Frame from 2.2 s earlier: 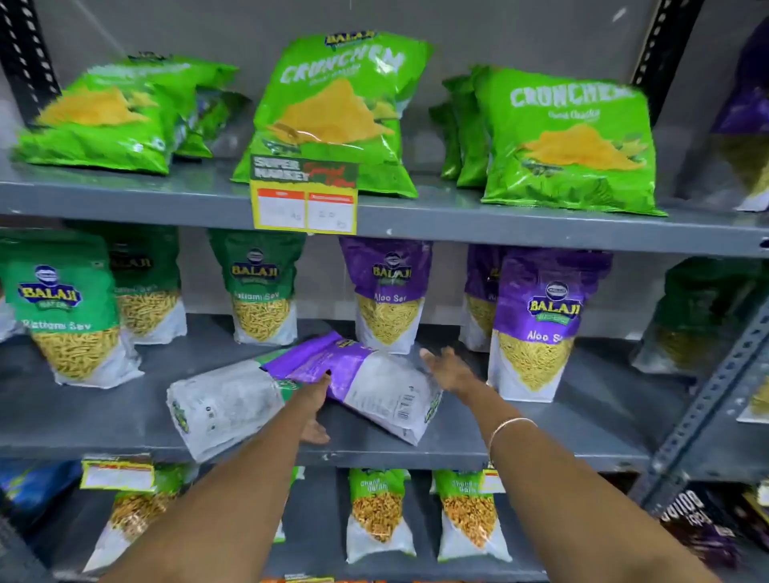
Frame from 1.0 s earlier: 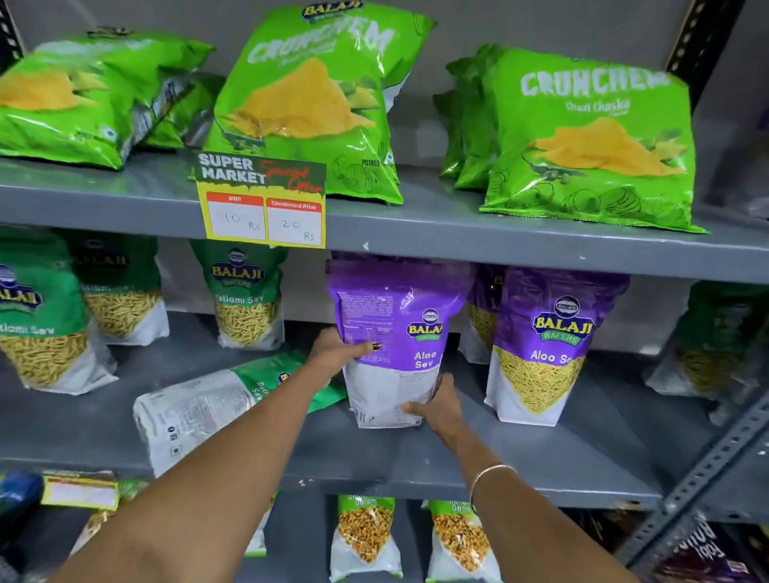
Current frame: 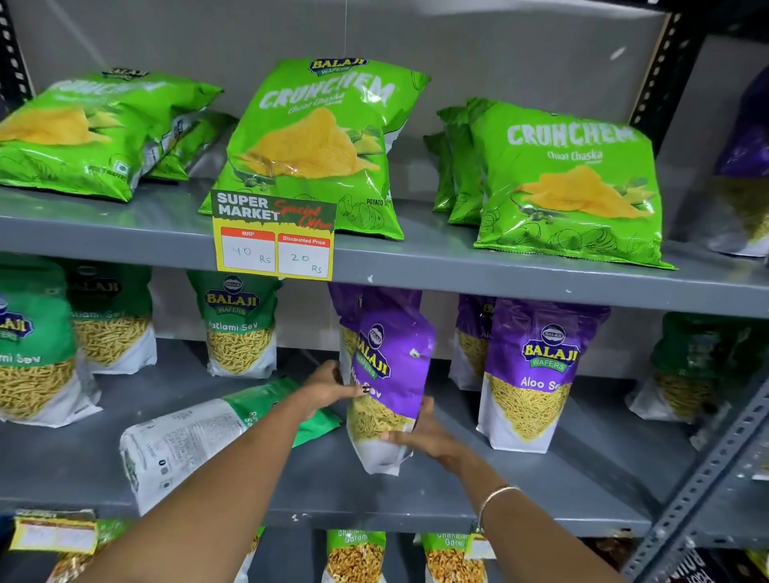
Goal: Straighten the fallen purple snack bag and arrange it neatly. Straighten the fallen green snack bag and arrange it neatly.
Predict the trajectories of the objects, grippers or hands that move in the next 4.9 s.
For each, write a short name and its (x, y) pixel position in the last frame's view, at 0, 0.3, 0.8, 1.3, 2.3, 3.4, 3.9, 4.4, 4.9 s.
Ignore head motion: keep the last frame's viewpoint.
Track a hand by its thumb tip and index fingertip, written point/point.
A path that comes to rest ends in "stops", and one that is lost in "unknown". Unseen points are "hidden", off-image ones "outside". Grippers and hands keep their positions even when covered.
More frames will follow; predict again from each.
purple Aloo Sev snack bag: (387, 385) (397, 379) stops
green Ratlami Sev snack bag: (210, 438) (210, 438) (210, 438) (245, 444) (236, 359) (236, 369) (230, 364) (229, 357) (229, 357)
left hand: (364, 391)/(351, 374) (374, 402)/(360, 375) (374, 409)/(342, 381) (213, 398)/(202, 411) (181, 416)/(172, 391) (206, 409)/(198, 373) (204, 409)/(191, 390) (27, 410)/(21, 410) outside
right hand: (375, 441)/(400, 408) (409, 427)/(411, 394) (407, 421)/(412, 405) (289, 444)/(289, 465) (221, 377)/(258, 360) (190, 440)/(246, 393) (215, 423)/(240, 387) (101, 433)/(133, 448) (20, 403)/(69, 378)

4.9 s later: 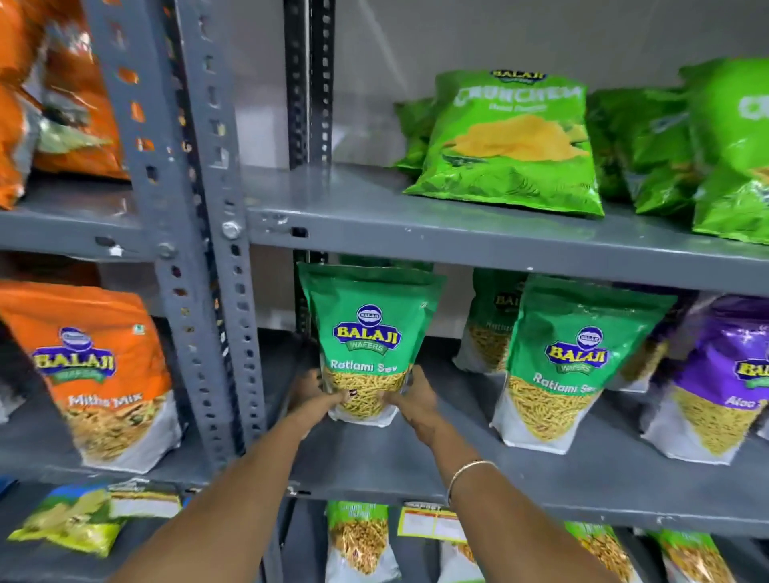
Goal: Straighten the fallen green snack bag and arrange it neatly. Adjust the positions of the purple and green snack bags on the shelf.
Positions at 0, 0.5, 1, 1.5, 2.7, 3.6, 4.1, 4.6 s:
purple Aloo Sev snack bag: (721, 382) (721, 382) (721, 382) (721, 382) (721, 382) (721, 382) (735, 395) (766, 421)
green Ratlami Sev snack bag: (567, 365) (567, 365) (567, 365) (562, 365) (555, 399) (513, 399) stops
green Ratlami Sev snack bag: (367, 345) (372, 386) (371, 391) (355, 391) stops
left hand: (346, 400)/(328, 383) (355, 452)/(325, 427) (355, 463)/(324, 430) (472, 466)/(431, 471) (558, 456)/(518, 426) (695, 447)/(636, 433) (732, 445)/(709, 420) outside/(715, 449)
right hand: (381, 402)/(398, 378) (384, 445)/(410, 405) (387, 450)/(412, 411) (537, 440)/(575, 427) (597, 462)/(593, 429) (717, 439)/(727, 418) outside/(731, 413) outside/(768, 440)

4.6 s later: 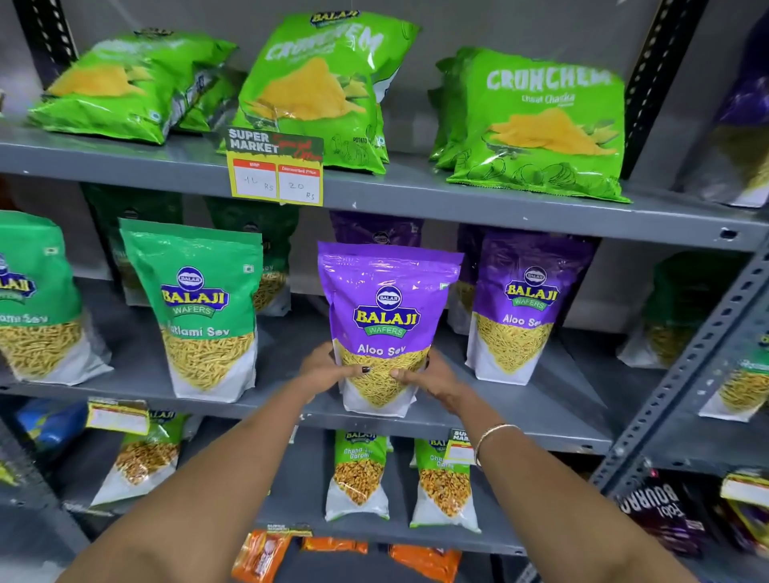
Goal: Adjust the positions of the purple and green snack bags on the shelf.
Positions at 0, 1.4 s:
purple Aloo Sev snack bag: (386, 331) (367, 332)
left hand: (372, 373)/(355, 357) (504, 350)/(489, 331)
right hand: (390, 379)/(400, 350) (528, 359)/(527, 337)

